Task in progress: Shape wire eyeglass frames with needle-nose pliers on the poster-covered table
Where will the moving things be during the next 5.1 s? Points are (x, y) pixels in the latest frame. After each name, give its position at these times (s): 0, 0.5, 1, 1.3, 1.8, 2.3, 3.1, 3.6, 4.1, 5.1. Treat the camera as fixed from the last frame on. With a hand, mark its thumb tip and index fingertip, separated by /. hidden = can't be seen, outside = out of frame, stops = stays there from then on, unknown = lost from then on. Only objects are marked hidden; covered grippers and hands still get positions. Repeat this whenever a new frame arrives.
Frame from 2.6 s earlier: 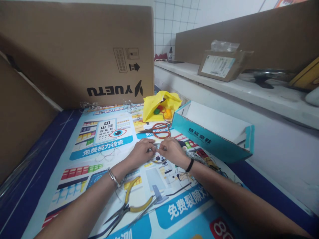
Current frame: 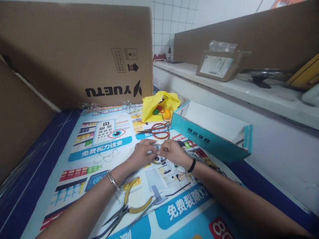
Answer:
left hand: (156, 155)/(157, 156) (158, 151)/(160, 153) (156, 149)/(158, 152) (158, 152)/(160, 155) (159, 152)/(159, 159) (154, 148)/(155, 152) (157, 149)/(157, 151) (151, 150)/(155, 149) (154, 155)/(156, 151) (156, 153)/(158, 154)
right hand: (159, 152)/(163, 155) (159, 147)/(163, 152) (167, 137)/(165, 152) (168, 136)/(164, 151) (156, 153)/(161, 152) (161, 150)/(164, 149) (160, 146)/(162, 150) (164, 151)/(165, 154) (165, 151)/(166, 154) (163, 148)/(166, 152)

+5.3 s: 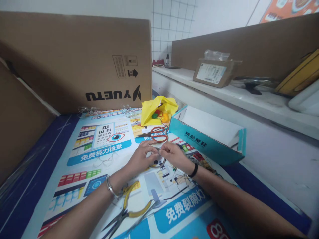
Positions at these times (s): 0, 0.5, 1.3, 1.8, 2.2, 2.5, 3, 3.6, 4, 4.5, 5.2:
yellow-handled needle-nose pliers: (125, 213) (125, 213) (125, 213) (125, 213) (125, 213) (125, 213) (125, 213) (125, 213) (130, 200) (130, 174) (106, 203)
short piece of thin wire: hidden hidden hidden (121, 171) (103, 167) (101, 164) (88, 170) (58, 173) (69, 170) (100, 164) (85, 182)
left hand: (157, 155)/(159, 156) (157, 151)/(157, 149) (150, 151)/(151, 154) (116, 159)/(118, 168) (93, 162)/(98, 160) (92, 161)/(92, 161) (77, 163)/(74, 165) (45, 166)/(46, 167) (59, 160)/(64, 167) (84, 162)/(88, 167) (78, 177)/(83, 181)
right hand: (161, 151)/(164, 155) (160, 150)/(163, 154) (161, 152)/(162, 156) (159, 149)/(164, 154) (164, 124)/(169, 130) (151, 106)/(157, 111) (181, 182)/(175, 175) (134, 217)/(137, 213) (138, 208)/(135, 201) (139, 175)/(139, 175) (99, 221)/(102, 216)

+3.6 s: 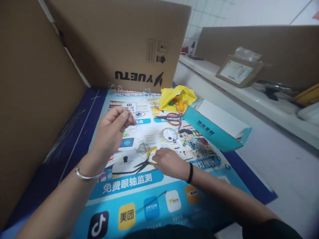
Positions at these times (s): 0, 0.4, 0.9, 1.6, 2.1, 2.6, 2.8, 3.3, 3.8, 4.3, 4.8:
yellow-handled needle-nose pliers: (148, 163) (151, 156) (160, 136) (146, 148) (161, 134) (160, 133) (160, 134) (161, 136) (157, 144) (160, 148) (162, 143)
short piece of thin wire: (135, 119) (134, 121) (147, 123) (143, 130) (151, 128) (152, 128) (152, 128) (150, 129) (149, 137) (152, 141) (153, 137)
left hand: (129, 114)/(130, 114) (130, 114)/(131, 119) (139, 119)/(139, 124) (140, 126)/(141, 129) (147, 129)/(151, 129) (147, 129)/(152, 130) (148, 129)/(153, 130) (147, 132)/(154, 130) (145, 136)/(153, 136) (147, 140)/(156, 140) (148, 138)/(155, 138)
right hand: (156, 164)/(157, 163) (158, 160)/(155, 157) (168, 137)/(166, 138) (146, 153)/(144, 153) (159, 135)/(158, 138) (158, 135)/(158, 139) (158, 135)/(158, 140) (159, 137)/(162, 143) (157, 146)/(160, 158) (162, 148)/(163, 163) (167, 143)/(164, 154)

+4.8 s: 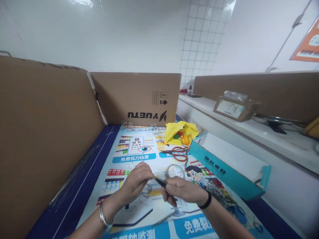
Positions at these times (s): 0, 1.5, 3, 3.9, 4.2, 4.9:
yellow-handled needle-nose pliers: (164, 185) (164, 173) (163, 176) (161, 176) (163, 175) (162, 173)
left hand: (150, 179)/(155, 179) (151, 178)/(156, 177) (155, 178)/(157, 179) (158, 179)/(158, 188) (156, 178)/(157, 183) (155, 173)/(154, 176)
right hand: (167, 185)/(167, 199) (163, 174)/(164, 185) (162, 176)/(161, 188) (162, 177)/(159, 189) (163, 175)/(160, 187) (162, 175)/(159, 185)

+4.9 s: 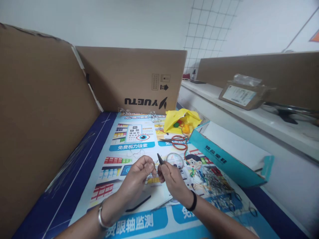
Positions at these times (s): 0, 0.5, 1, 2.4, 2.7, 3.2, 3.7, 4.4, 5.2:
yellow-handled needle-nose pliers: (161, 163) (161, 164) (162, 163) (160, 169) (161, 169) (161, 171) (161, 170) (161, 167) (163, 170)
left hand: (154, 164)/(153, 167) (154, 163)/(153, 169) (153, 166)/(152, 171) (150, 166)/(151, 173) (150, 168)/(149, 176) (151, 169)/(152, 175) (149, 170)/(154, 173) (149, 162)/(148, 169) (155, 171)/(149, 176)
right hand: (162, 165)/(158, 175) (161, 165)/(160, 175) (162, 165)/(162, 175) (159, 171)/(161, 176) (160, 172)/(161, 174) (160, 173)/(160, 176) (161, 173)/(161, 176) (160, 169)/(162, 172) (162, 173)/(163, 171)

